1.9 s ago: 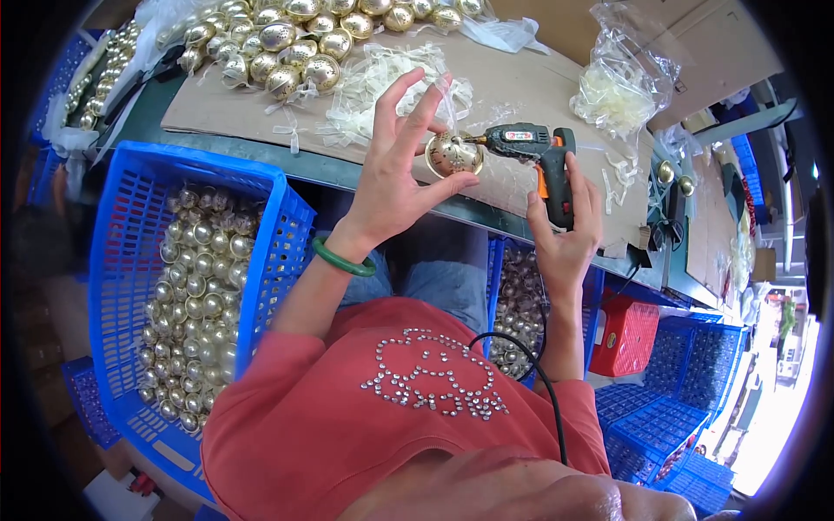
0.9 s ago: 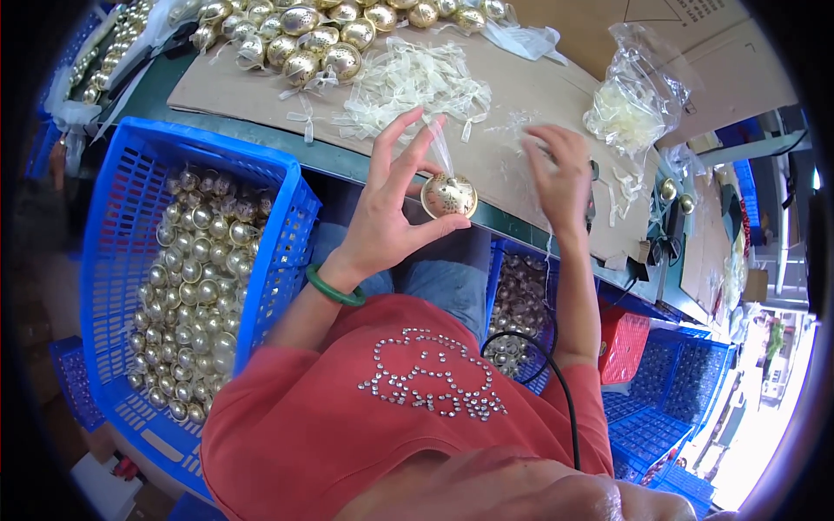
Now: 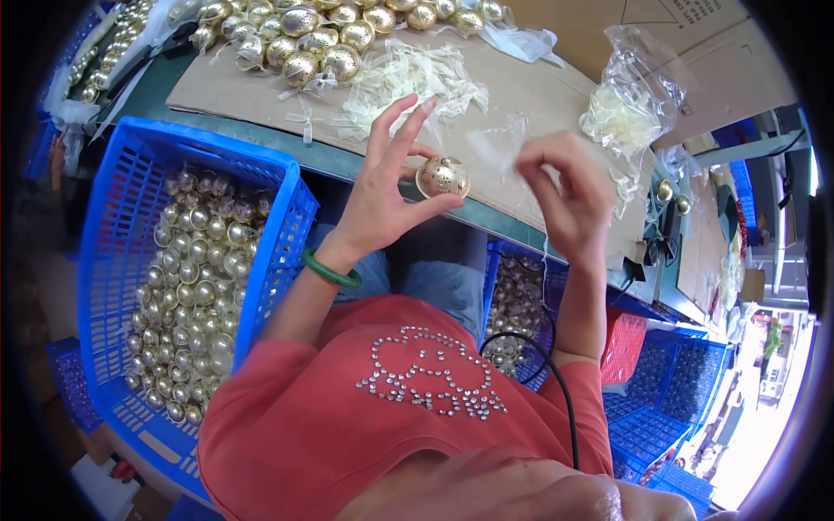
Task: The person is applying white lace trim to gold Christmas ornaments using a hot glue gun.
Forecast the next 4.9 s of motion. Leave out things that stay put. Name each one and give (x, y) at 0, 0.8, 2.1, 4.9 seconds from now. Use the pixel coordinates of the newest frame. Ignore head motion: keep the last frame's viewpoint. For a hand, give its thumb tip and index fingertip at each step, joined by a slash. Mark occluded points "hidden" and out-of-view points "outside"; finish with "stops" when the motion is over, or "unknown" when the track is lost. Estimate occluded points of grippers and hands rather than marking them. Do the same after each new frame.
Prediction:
gold ball ornament: (443, 180) (458, 188) (456, 191) hidden
white ribbon bow: (502, 154) (473, 192) (467, 182) hidden
left hand: (461, 203)/(434, 102) (475, 214)/(461, 107) (474, 219)/(466, 109) unknown
right hand: (514, 169)/(511, 155) (505, 204)/(495, 193) (498, 220)/(473, 189) (539, 239)/(543, 237)

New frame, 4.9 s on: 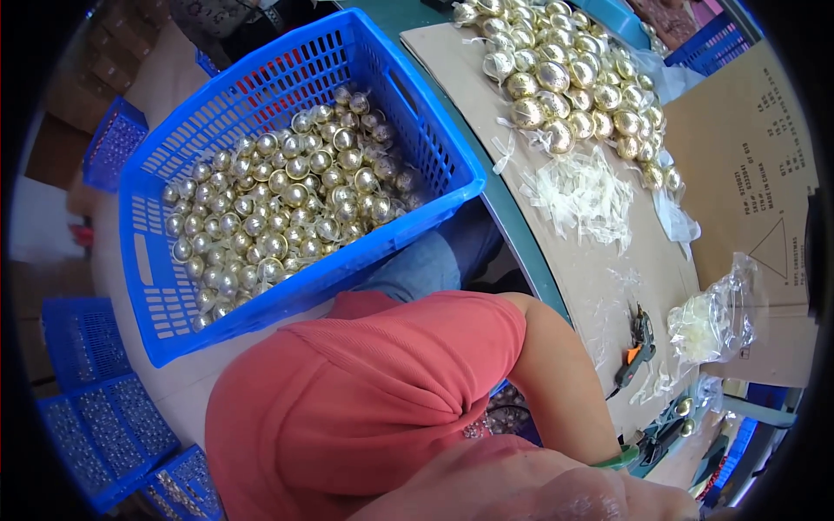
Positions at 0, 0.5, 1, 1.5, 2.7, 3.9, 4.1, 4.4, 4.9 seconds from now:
gold ball ornament: (556, 137) (556, 137) (559, 130) (621, 298) (600, 287) (597, 296) (596, 293) (586, 284) (563, 270)
right hand: (565, 371)/(568, 371) (535, 407)/(532, 409) (555, 469)/(553, 471) (594, 314)/(645, 283) (622, 342)/(641, 355) (600, 355)/(635, 352) (602, 354)/(637, 351) (622, 348)/(648, 348) (637, 253)/(649, 241)

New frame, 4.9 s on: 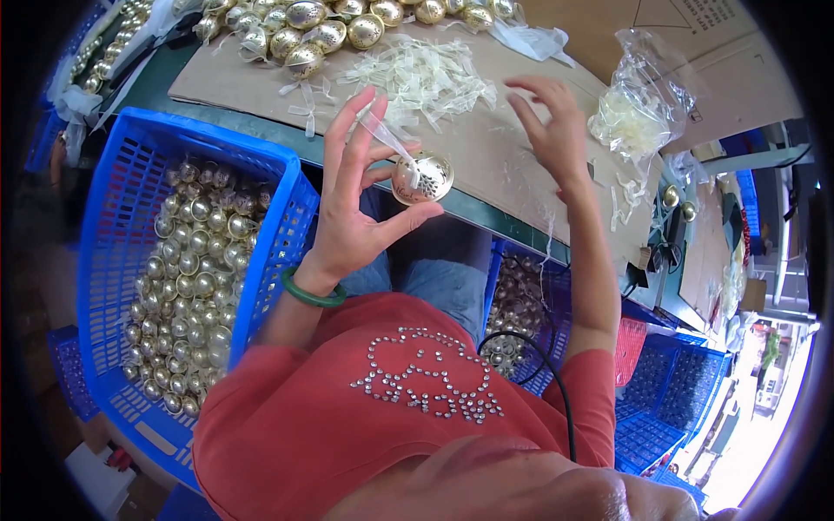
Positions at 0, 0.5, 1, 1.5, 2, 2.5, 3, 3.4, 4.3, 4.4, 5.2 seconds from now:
gold ball ornament: (422, 180) (410, 177) (412, 180) (420, 169) (446, 177) (458, 185) (461, 188) (458, 187) (458, 189) (459, 188) (466, 197)
white ribbon bow: hidden hidden hidden (472, 92) (458, 178) (462, 181) (466, 176) (470, 175) (473, 181) (473, 180) (486, 190)
left hand: (437, 211)/(380, 99) (430, 210)/(369, 99) (431, 211)/(375, 105) (437, 198)/(388, 97) (466, 202)/(449, 101) (474, 211)/(477, 118) (478, 212)/(469, 112) (477, 211)/(476, 116) (473, 210)/(478, 123) (473, 209)/(477, 124) (477, 228)/(468, 123)
right hand: (512, 99)/(515, 80) (444, 66)/(442, 56) (433, 81)/(430, 73) (486, 100)/(478, 80) (481, 190)/(473, 157) (484, 183)/(480, 144) (490, 199)/(484, 175) (486, 215)/(476, 178) (485, 222)/(483, 179) (486, 220)/(481, 178) (481, 202)/(491, 143)

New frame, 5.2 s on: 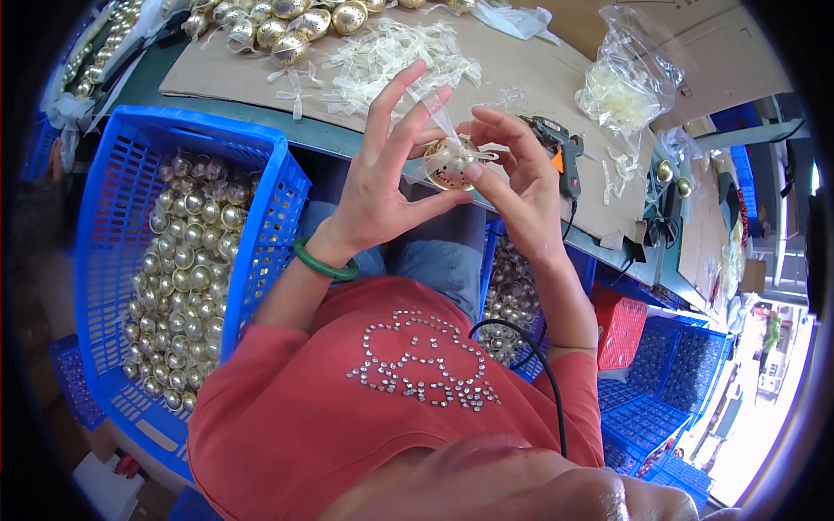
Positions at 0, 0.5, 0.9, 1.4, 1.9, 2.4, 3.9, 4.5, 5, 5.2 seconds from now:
gold ball ornament: (452, 163) (525, 187) (574, 308) hidden hidden hidden hidden hidden hidden hidden
gold ball ornament: (289, 48) (289, 48) (303, 38) (321, 26) (492, 146) (500, 148) (482, 152) (478, 169) (478, 154) (471, 143)
white ribbon bow: (472, 155) (530, 174) (576, 295) hidden hidden hidden hidden hidden hidden hidden
left hand: (465, 195)/(448, 88) (486, 212)/(484, 131) (352, 38)/(323, 15) (331, 29)/(304, 14) (471, 132)/(465, 100) (460, 148)/(463, 155) (467, 176)/(474, 92) (479, 189)/(511, 118) (479, 177)/(481, 75) (473, 165)/(456, 60)
right hand: (467, 168)/(474, 111) (522, 205)/(528, 148) (573, 308)/(577, 295) (607, 300)/(606, 304) (576, 233)/(586, 212) (480, 180)/(505, 115) (508, 171)/(535, 134) (477, 165)/(484, 136) (549, 159)/(576, 144) (550, 162)/(578, 145)

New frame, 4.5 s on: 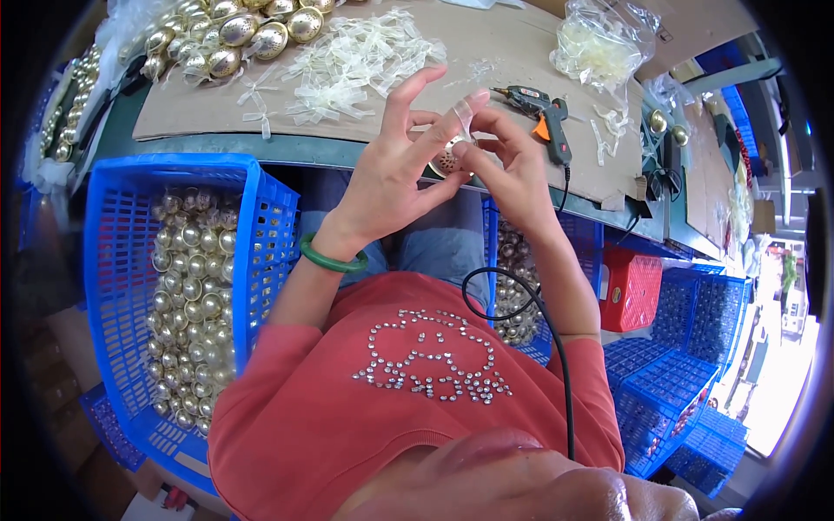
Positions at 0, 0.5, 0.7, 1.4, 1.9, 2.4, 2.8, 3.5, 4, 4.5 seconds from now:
dark green hot glue gun with orange trigger: (545, 113) (540, 108) (543, 103) (519, 113) (523, 109) (529, 110) stops
gold ball ornament: (451, 156) (443, 144) (433, 133) (419, 134) (393, 145) (368, 156) (350, 154) (374, 161) (374, 161) (384, 159)
white ribbon bow: hidden hidden hidden hidden hidden hidden (377, 84) (403, 147) (407, 146) (412, 144)
left hand: (461, 175)/(478, 96) (457, 163)/(436, 57) (449, 152)/(407, 46) (447, 148)/(399, 42) unknown
right hand: (453, 150)/(457, 118) (534, 128)/(560, 108) (535, 132)/(562, 109) (519, 160)/(547, 113) (525, 153)/(549, 109) (475, 85)/(476, 62) (383, 76)/(374, 67) (428, 147)/(418, 137) (438, 165)/(415, 146) (444, 189)/(418, 147)

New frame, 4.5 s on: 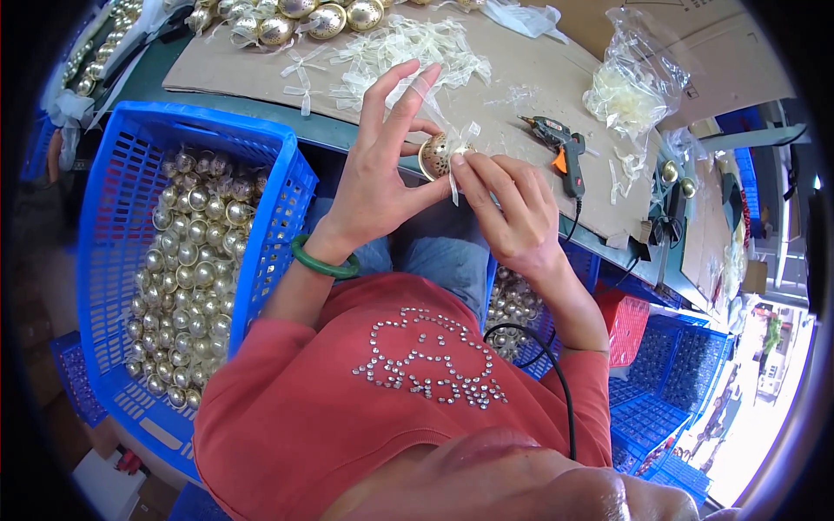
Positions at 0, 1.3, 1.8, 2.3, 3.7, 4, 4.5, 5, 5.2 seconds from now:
gold ball ornament: (365, 13) (362, 6) (519, 123) (540, 127) (531, 156) (522, 159) (518, 155) (491, 149) (492, 150)
left hand: (451, 177)/(438, 69) (367, 19)/outside (497, 101)/(508, 74) (476, 133)/(494, 112) (464, 183)/(470, 176) (454, 139)/(456, 132) (454, 149)/(473, 95) (483, 177)/(483, 61) (482, 177)/(485, 62)
right hand: (475, 199)/(462, 155) (605, 289)/(616, 286) (512, 147)/(534, 76) (520, 143)/(536, 98) (499, 169)/(527, 125) (489, 171)/(519, 130) (484, 171)/(518, 126) (550, 166)/(580, 158) (549, 157)/(575, 153)

